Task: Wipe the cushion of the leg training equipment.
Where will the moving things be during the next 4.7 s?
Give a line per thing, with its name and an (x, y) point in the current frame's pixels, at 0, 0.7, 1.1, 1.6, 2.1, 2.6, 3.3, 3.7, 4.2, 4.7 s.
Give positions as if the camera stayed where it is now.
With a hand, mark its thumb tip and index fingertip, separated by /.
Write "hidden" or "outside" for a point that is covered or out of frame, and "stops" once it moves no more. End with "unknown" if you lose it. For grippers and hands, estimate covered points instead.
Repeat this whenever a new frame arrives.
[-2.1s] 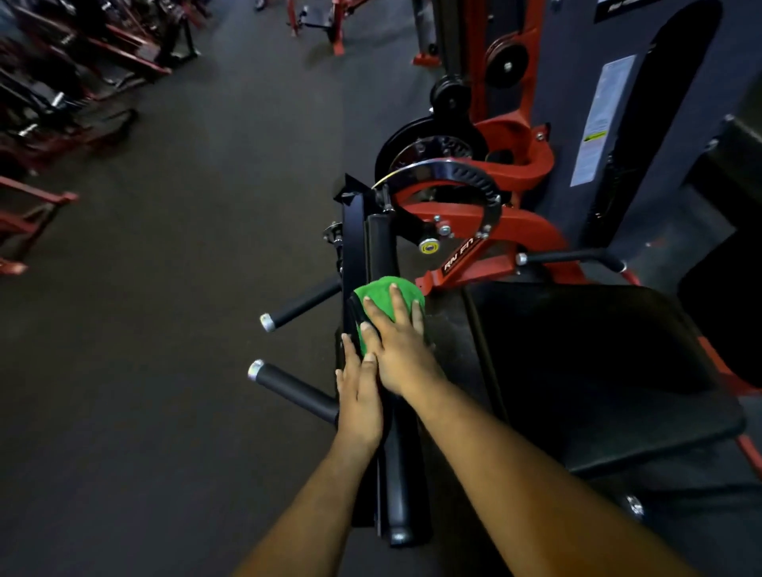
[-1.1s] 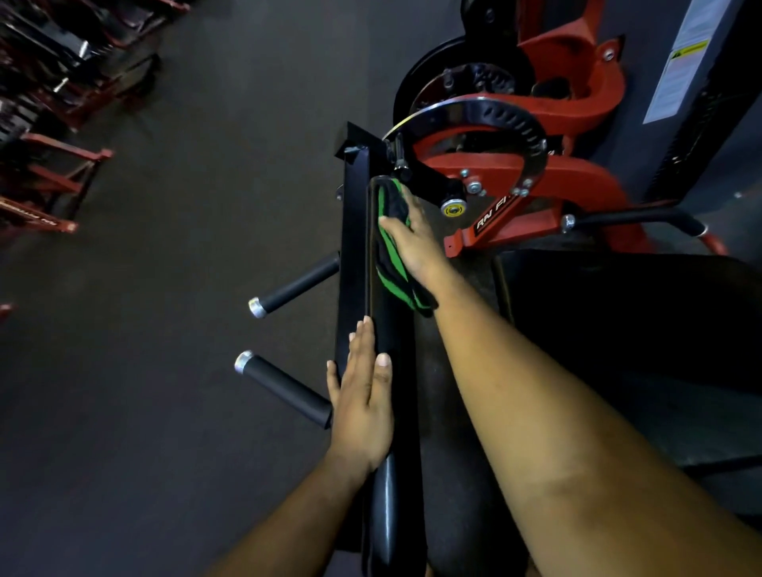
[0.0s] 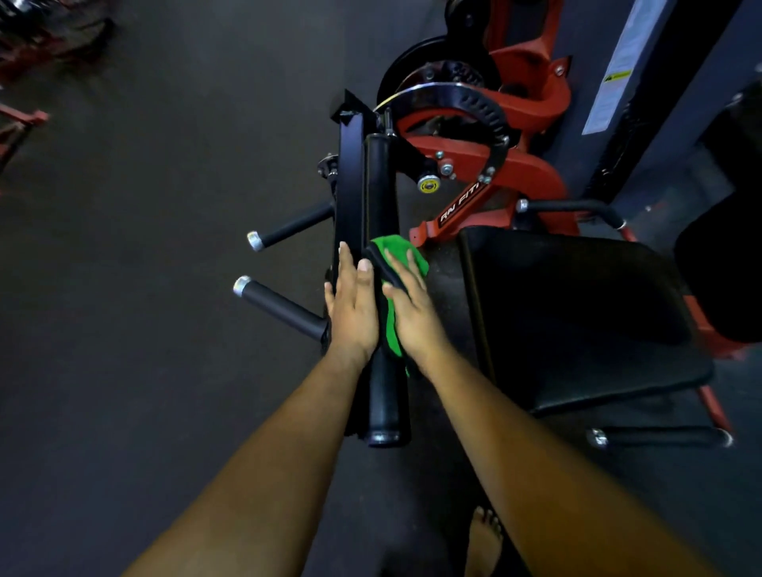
green and grey cleaning cloth: (399, 285) (314, 556) (255, 529) (301, 414) (330, 376) (331, 334) (333, 317) (331, 308) (328, 304) (328, 314)
left hand: (364, 262)/(346, 243) (309, 551)/(323, 498) (226, 503)/(239, 486) (284, 411)/(281, 403) (317, 382)/(319, 372) (318, 334)/(318, 327) (315, 330)/(317, 323) (313, 328)/(324, 324) (315, 341)/(323, 333) (310, 339)/(319, 332)
right hand: (382, 288)/(383, 254) (293, 573)/(275, 535) (258, 507)/(309, 456) (304, 397)/(323, 383) (315, 385)/(338, 363) (322, 336)/(327, 315) (328, 328)/(332, 305) (319, 328)/(315, 308) (325, 317)/(323, 293) (322, 327)/(324, 302)

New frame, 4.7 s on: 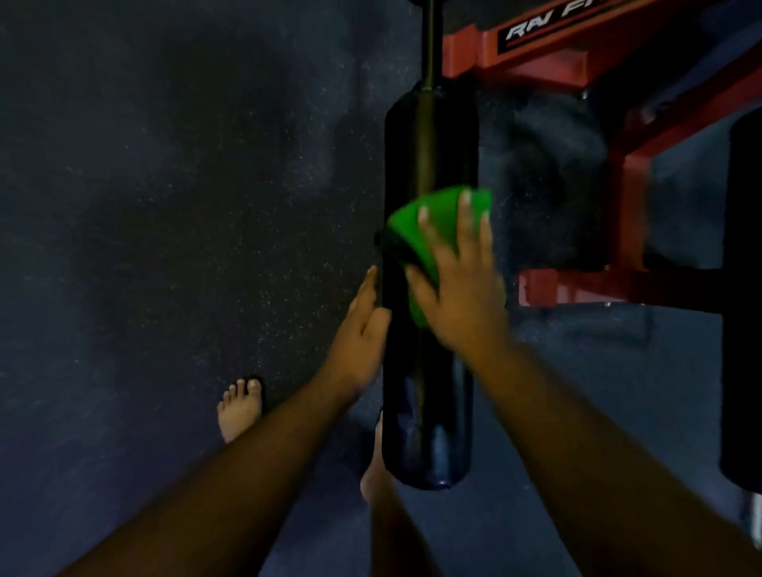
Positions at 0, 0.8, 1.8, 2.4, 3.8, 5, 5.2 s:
green and grey cleaning cloth: (438, 242) (445, 283) (432, 262) (457, 270) (454, 215) outside outside
left hand: (391, 305)/(377, 269) (396, 292)/(382, 253) (372, 342)/(368, 312) (396, 352)/(379, 309) (416, 282)/(397, 239) outside unknown
right hand: (412, 271)/(428, 206) (448, 289)/(469, 237) (392, 301)/(388, 274) (436, 285)/(445, 241) (433, 208)/(461, 162) outside outside

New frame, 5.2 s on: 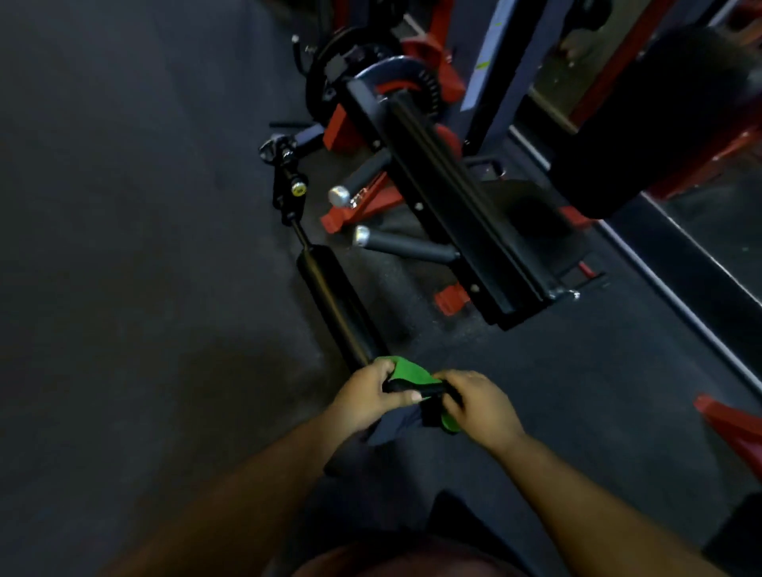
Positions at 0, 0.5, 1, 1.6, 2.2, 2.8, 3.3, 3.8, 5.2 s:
green and grey cleaning cloth: (412, 395) (627, 455) (724, 399) outside outside outside outside outside outside
left hand: (417, 397)/(413, 379) (616, 414)/(622, 419) (761, 355)/(736, 340) outside (757, 246)/(734, 245) outside outside outside outside
right hand: (446, 399)/(433, 378) (672, 450)/(655, 435) (746, 390)/outside outside outside outside outside outside outside

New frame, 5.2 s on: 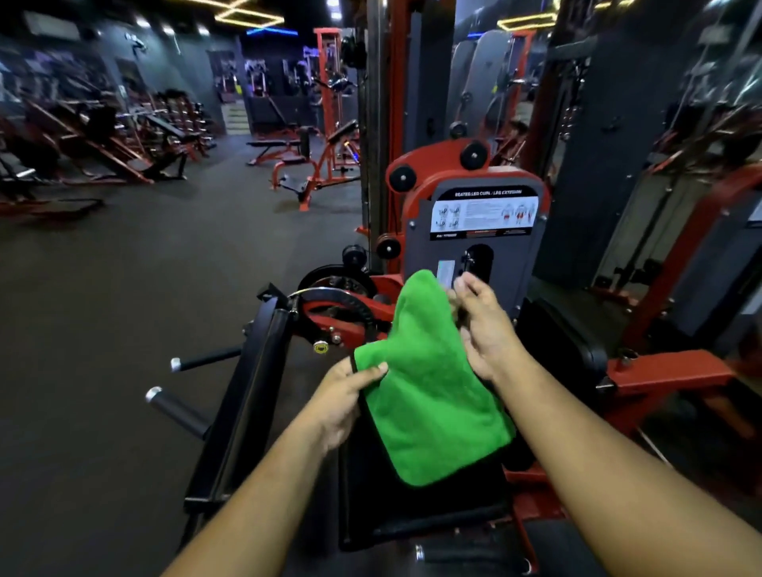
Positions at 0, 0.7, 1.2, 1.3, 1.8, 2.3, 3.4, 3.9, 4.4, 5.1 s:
green and grey cleaning cloth: (431, 387) (407, 440) (391, 406) (390, 426) (386, 463) (368, 440) (362, 426) (455, 478) (481, 479) (422, 485)
left hand: (387, 372)/(393, 362) (386, 451)/(369, 413) (365, 435)/(365, 423) (376, 464)/(375, 455) (357, 484)/(336, 474) (362, 483)/(339, 477) (353, 482)/(328, 479) (372, 489)/(356, 468) (400, 486)/(385, 461) (397, 483)/(385, 459)
right hand: (452, 284)/(449, 280) (434, 431)/(429, 400) (422, 408)/(420, 400) (429, 435)/(422, 428) (368, 472)/(374, 447) (357, 452)/(347, 430) (345, 438)/(343, 416) (441, 477)/(458, 459) (468, 469)/(485, 470) (400, 494)/(410, 471)

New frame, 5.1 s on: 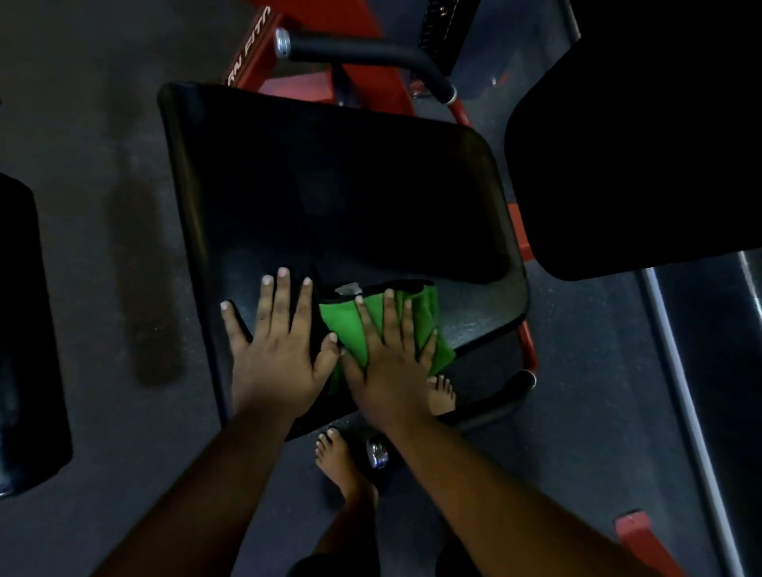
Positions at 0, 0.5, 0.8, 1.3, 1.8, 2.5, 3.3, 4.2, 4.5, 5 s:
green and grey cleaning cloth: (383, 331) (473, 267) (458, 260) (447, 249) (403, 241) (461, 153) (315, 152) (357, 131) (277, 138) (346, 150)
left hand: (329, 333)/(300, 283) (328, 287)/(296, 232) (327, 289)/(295, 232) (327, 289)/(295, 233) (327, 289)/(297, 232) (330, 291)/(296, 235) (321, 284)/(261, 227) (312, 281)/(255, 231) stops
right hand: (338, 355)/(357, 303) (444, 257)/(470, 230) (427, 262)/(459, 222) (416, 250)/(446, 216) (373, 253)/(391, 207) (433, 136)/(468, 127) (264, 156)/(277, 110) (316, 132)/(335, 99) (232, 157)/(235, 109) (310, 168)/(321, 127)

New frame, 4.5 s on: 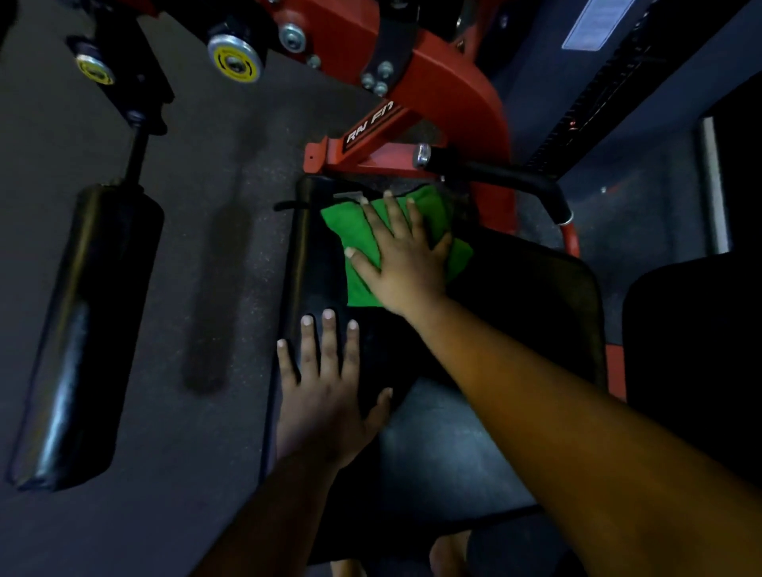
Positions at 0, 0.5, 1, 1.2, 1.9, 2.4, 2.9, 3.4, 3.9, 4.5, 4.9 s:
green and grey cleaning cloth: (393, 244) (454, 268) (565, 326) (564, 284) (530, 298) (313, 240) (305, 386) (329, 487) (421, 479) (568, 385) (567, 289)
left hand: (384, 389)/(345, 326) (384, 390)/(345, 326) (383, 390)/(346, 327) (382, 390)/(344, 327) (384, 390)/(347, 326) (323, 437)/(253, 385) (284, 550)/(206, 452) (278, 536)/(241, 439) (377, 496)/(348, 408) (470, 411)/(451, 334) (467, 410)/(448, 337)
right hand: (346, 255)/(362, 208) (415, 279)/(434, 237) (530, 354)/(560, 334) (516, 272)/(555, 246) (499, 273)/(532, 268) (266, 274)/(273, 230) (265, 431)/(266, 369) (281, 535)/(274, 460) (375, 530)/(379, 458) (550, 370)/(580, 342) (546, 286)/(573, 266)

